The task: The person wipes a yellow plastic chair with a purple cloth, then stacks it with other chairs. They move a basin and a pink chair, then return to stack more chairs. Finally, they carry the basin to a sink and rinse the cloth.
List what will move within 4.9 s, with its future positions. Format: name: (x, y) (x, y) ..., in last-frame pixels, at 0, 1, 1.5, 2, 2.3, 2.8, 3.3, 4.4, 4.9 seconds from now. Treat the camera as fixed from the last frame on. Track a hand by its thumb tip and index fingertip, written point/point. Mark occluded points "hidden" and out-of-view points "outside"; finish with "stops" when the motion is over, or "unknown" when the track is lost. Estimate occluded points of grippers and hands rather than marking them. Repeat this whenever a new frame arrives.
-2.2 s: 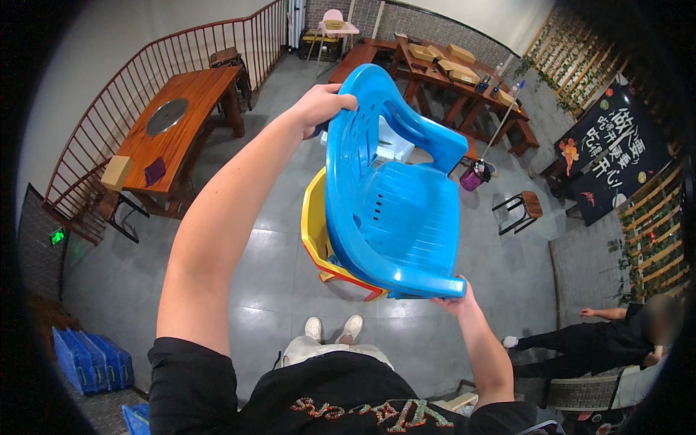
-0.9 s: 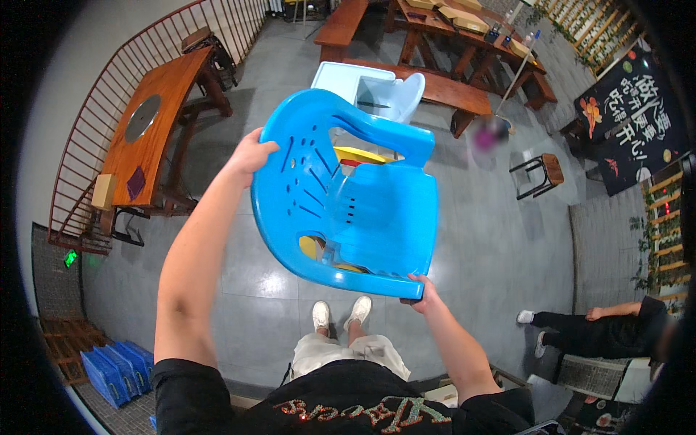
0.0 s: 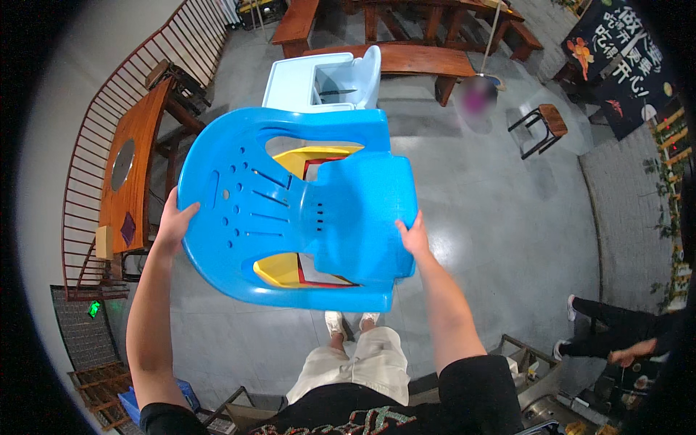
blue plastic armchair: (315, 212) (319, 207) (334, 201) (339, 206) (332, 203) (309, 216) stops
yellow plastic armchair: (291, 234) (291, 234) (254, 227) (270, 215) (264, 222) (295, 217) stops
red plastic armchair: (310, 277) (310, 277) (276, 278) (287, 267) (284, 265) (304, 236) stops
left hand: (196, 203)/(186, 184) (195, 219)/(214, 217) (270, 240)/(269, 228) (278, 242)/(272, 227) (268, 246)/(269, 230) (156, 175)/(162, 164) (135, 154)/(141, 148) (204, 30)/(208, 31) (232, 18)/(235, 21)
right hand: (398, 220)/(422, 210) (396, 230)/(410, 218) (359, 279)/(371, 268) (359, 286)/(367, 284) (353, 280)/(362, 280) (190, 122)/(197, 118) (194, 101)/(201, 101) (246, 28)/(247, 31) (266, 36)/(267, 41)

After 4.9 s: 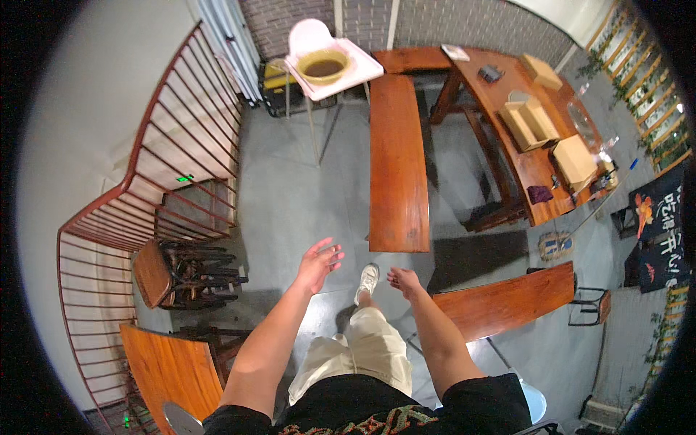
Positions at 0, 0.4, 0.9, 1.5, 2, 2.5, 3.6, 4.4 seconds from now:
long wooden bench: (398, 158) (398, 158) (396, 172) (408, 170) (419, 154) stops
yellow plastic basin: (323, 66) (323, 66) (323, 66) (323, 66) (323, 66) (319, 72) (231, 111) (174, 338)
left hand: (334, 251)/(332, 242) (363, 240)/(352, 235) (381, 245)/(377, 235) (365, 201)/(355, 194) (295, 86)/(288, 87) (305, 90)/(303, 90) (229, 148)/(224, 152) (220, 363)/(223, 365)
right hand: (391, 270)/(390, 274) (394, 259)/(389, 268) (407, 257)/(402, 259) (433, 238)/(433, 240) (369, 95)/(372, 98) (347, 75)/(350, 75) (257, 99)/(250, 101) (181, 297)/(181, 302)

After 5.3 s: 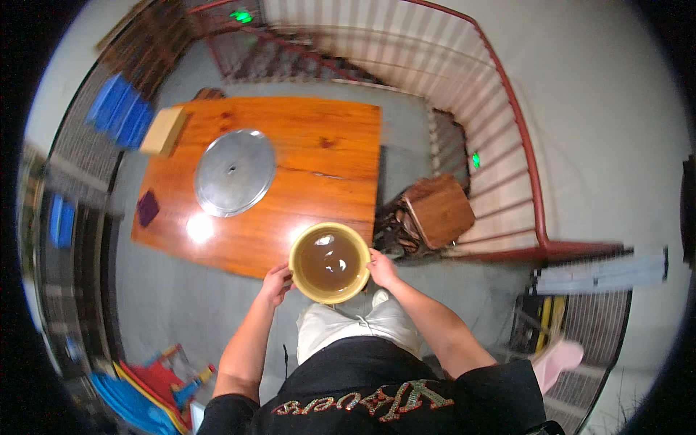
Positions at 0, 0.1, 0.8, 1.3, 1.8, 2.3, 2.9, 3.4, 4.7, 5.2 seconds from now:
yellow plastic basin: (329, 263) (336, 262) (329, 247) stops
pink high chair: (555, 364) (555, 364) (555, 364) (555, 364) (555, 364) (549, 370) (542, 373) (543, 381) (556, 355) (550, 351)
left hand: (292, 268)/(296, 263) (291, 264)/(296, 260) (462, 323)/(466, 314) (516, 377)/(516, 370) (539, 354)/(533, 341) (544, 346)/(542, 339) (536, 355)/(534, 346) (539, 365)/(538, 355) (539, 342)/(537, 327) (529, 348)/(525, 336)
right hand: (367, 264)/(366, 252) (365, 265)/(364, 254) (465, 326)/(468, 317) (495, 405)/(493, 402) (512, 409)/(505, 412) (510, 400)/(506, 401) (495, 414)/(490, 413) (489, 427)/(485, 424) (540, 385)/(538, 386) (543, 379)/(543, 378)

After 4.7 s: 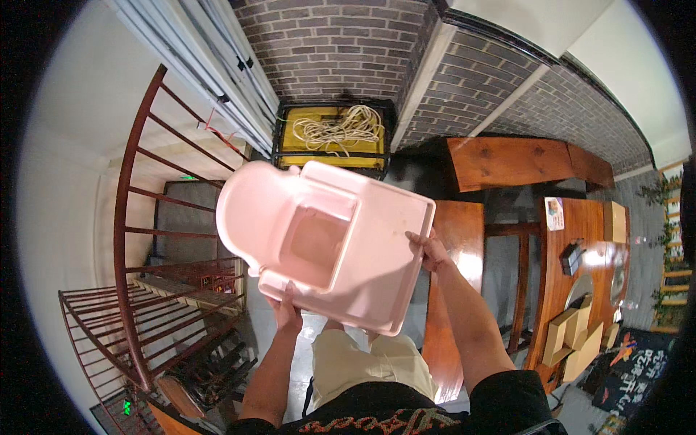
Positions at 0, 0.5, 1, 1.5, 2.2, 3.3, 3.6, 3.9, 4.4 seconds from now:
pink high chair: (324, 241) (333, 221) (341, 217) stops
left hand: (290, 289)/(270, 283) (318, 269)/(302, 269) (343, 275)/(320, 257) (393, 299)/(402, 282) outside outside outside outside outside
right hand: (409, 235)/(414, 225) (408, 198)/(413, 188) (402, 246)/(408, 224) (409, 318)/(415, 306) outside outside outside outside outside

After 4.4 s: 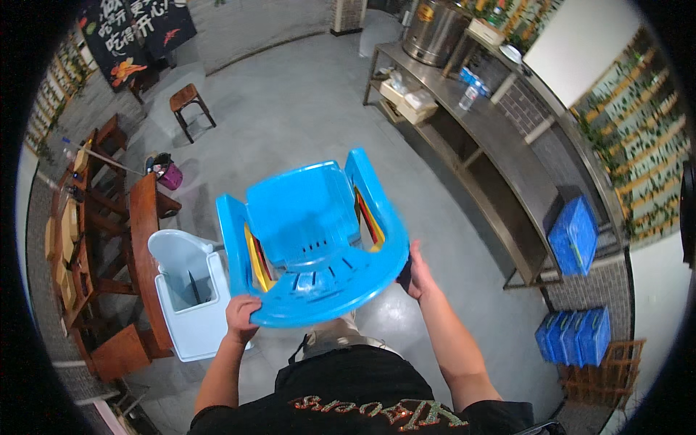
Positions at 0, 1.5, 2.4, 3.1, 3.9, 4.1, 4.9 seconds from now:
blue plastic armchair: (312, 239) (390, 276) (392, 318) (381, 328) (301, 382) (280, 391) (210, 413)
yellow plastic armchair: (315, 245) (315, 245) (389, 312) (382, 321) (307, 376) (286, 385) (215, 410)
red plastic armchair: (368, 221) (368, 221) (357, 267) (348, 279) (265, 334) (239, 345) (178, 371)
left hand: (262, 310)/(259, 306) (498, 313)/(495, 306) (480, 335)/(467, 329) (431, 366)/(418, 359) (333, 426)/(327, 416) outside/(294, 431) outside
right hand: (416, 241)/(393, 248) (433, 194)/(426, 200) (411, 249)/(409, 256) unknown

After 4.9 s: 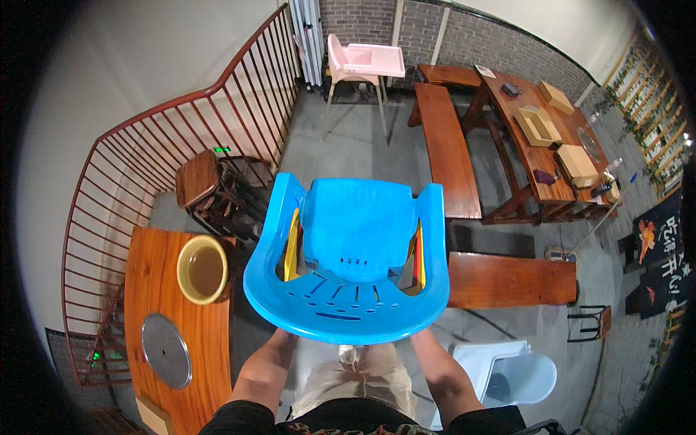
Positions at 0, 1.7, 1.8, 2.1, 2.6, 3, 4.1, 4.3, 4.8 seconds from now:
blue plastic armchair: (350, 261) (377, 102) stops
yellow plastic armchair: (350, 266) (376, 130) stops
red plastic armchair: (418, 263) (374, 154) stops
cigarette butt: hidden (363, 281) (363, 281) (363, 281) (368, 311) (380, 325) outside outside (549, 421)
left hand: (309, 267)/(315, 262) (327, 311)/(321, 307) (327, 317)/(322, 312) (329, 333)/(332, 327) (332, 327)/(330, 327) (374, 336)/(374, 334) (459, 429)/(465, 421) (466, 432)/(470, 423) (538, 423)/(545, 416)

